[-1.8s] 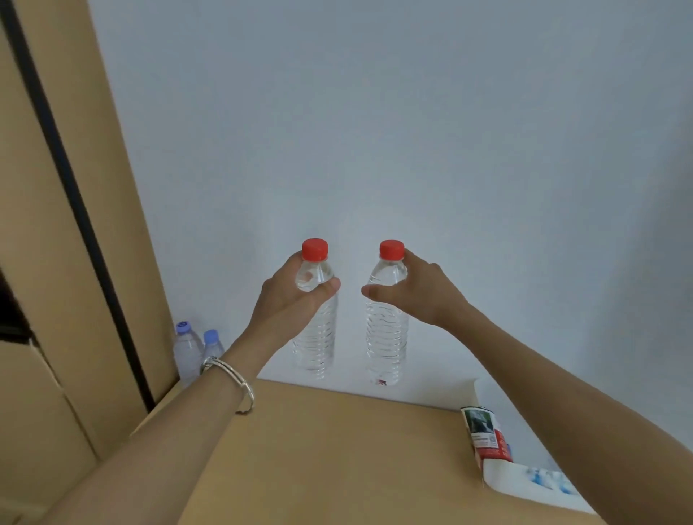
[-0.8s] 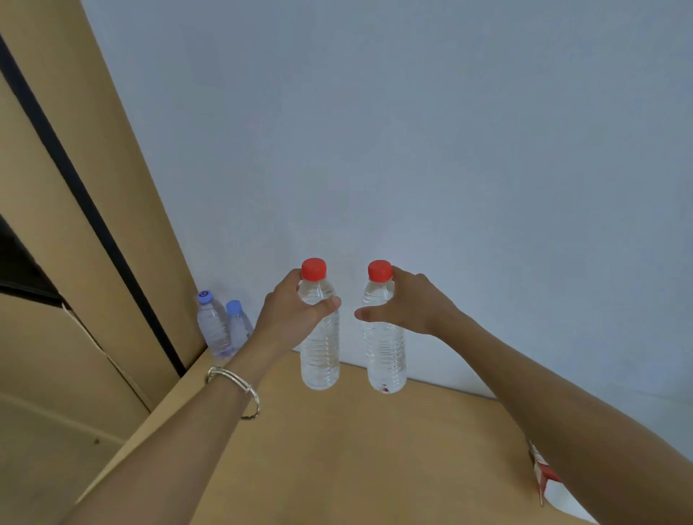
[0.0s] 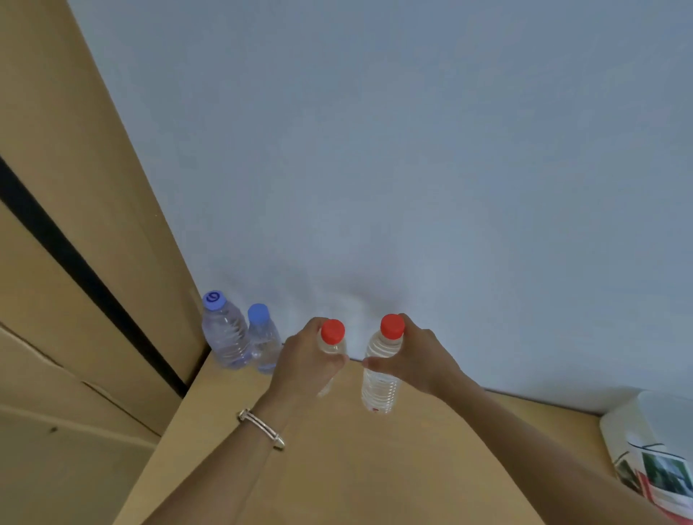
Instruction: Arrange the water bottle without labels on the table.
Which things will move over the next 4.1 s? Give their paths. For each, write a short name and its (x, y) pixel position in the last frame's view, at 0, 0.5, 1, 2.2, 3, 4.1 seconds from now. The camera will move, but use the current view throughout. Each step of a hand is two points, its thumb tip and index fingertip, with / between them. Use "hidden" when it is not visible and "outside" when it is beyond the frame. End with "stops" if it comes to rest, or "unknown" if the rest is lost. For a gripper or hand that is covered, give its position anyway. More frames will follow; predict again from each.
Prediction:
clear water bottle with red cap: (329, 359) (311, 341) (309, 344) stops
clear water bottle with red cap: (383, 365) (353, 348) (354, 352) stops
left hand: (343, 352)/(336, 326) (321, 337)/(318, 316) (320, 343)/(312, 316) (343, 316)/(331, 277) outside outside
right hand: (362, 361)/(382, 330) (332, 342)/(356, 322) (334, 345)/(360, 328) (391, 368)/(424, 318) outside outside

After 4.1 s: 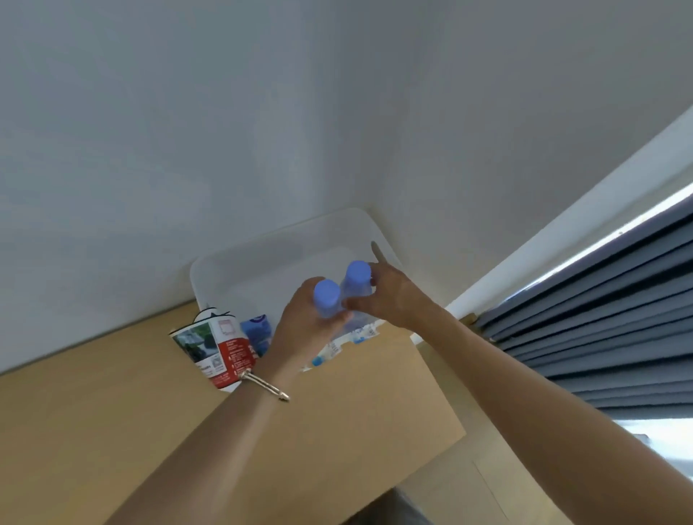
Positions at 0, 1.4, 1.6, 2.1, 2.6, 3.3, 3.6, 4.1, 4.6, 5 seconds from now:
small water bottle with blue cap: (327, 311) outside outside outside outside outside outside outside outside outside
small water bottle with blue cap: (355, 292) outside outside outside outside outside stops
left hand: (346, 313)/(331, 308) outside outside outside outside outside outside outside outside outside
right hand: (346, 301)/(351, 288) outside outside outside outside outside outside outside outside outside

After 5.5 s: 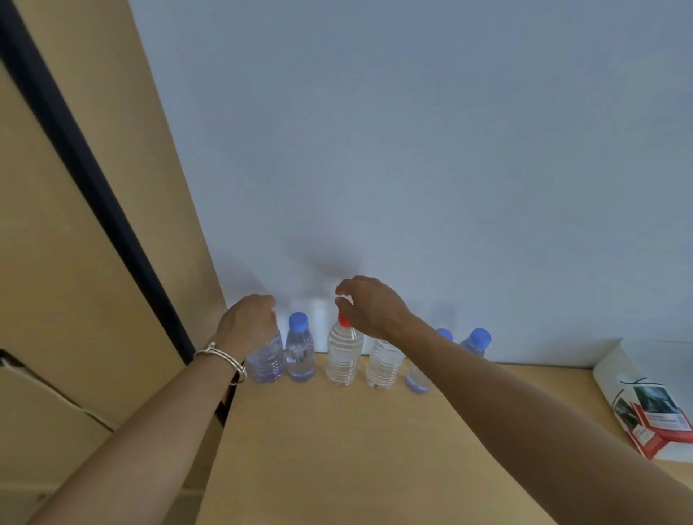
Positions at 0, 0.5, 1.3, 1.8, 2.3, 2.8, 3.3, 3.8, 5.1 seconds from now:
small water bottle with blue cap: (467, 355) (467, 355) (467, 355) (467, 355) (467, 355) (467, 355) (468, 363) (475, 366) (472, 361)
left hand: (268, 309)/(270, 301) (260, 318)/(269, 309) (258, 322)/(271, 313) (305, 293)/(305, 296) (358, 309)/(357, 319) (372, 308)/(363, 299) (453, 329)/(438, 328) (443, 333)/(435, 335) (363, 298)/(350, 296)
right hand: (340, 294)/(337, 286) (292, 324)/(293, 321) (294, 333)/(287, 309) (382, 312)/(390, 312) (387, 318)/(395, 314) (435, 337)/(440, 310) (470, 335)/(467, 325) (473, 342)/(462, 325) (424, 296)/(420, 288)

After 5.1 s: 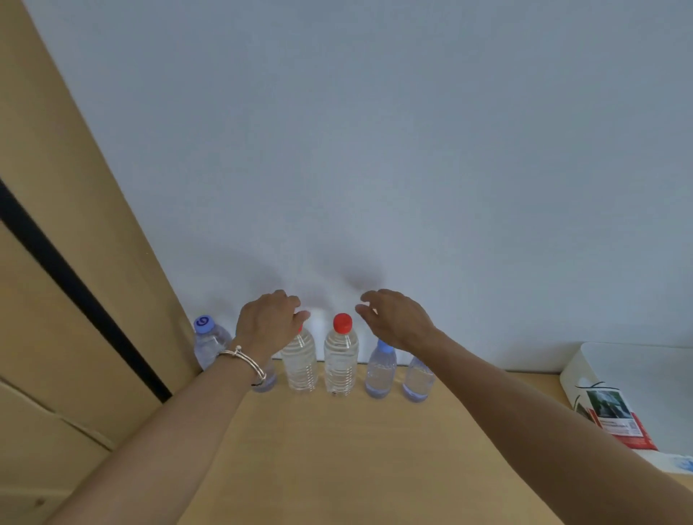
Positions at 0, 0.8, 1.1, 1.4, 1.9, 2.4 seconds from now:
large bluish bottle with logo cap: (214, 349) (214, 349) (214, 349) (212, 357) (205, 356) (202, 359)
left hand: (304, 305)/(295, 303) (280, 301)/(275, 306) (208, 323)/(208, 329) (203, 328)/(208, 333) (198, 327)/(210, 323) (222, 316)/(227, 296)
right hand: (359, 302)/(362, 295) (330, 323)/(331, 309) (270, 321)/(278, 311) (250, 342)/(245, 332) stops

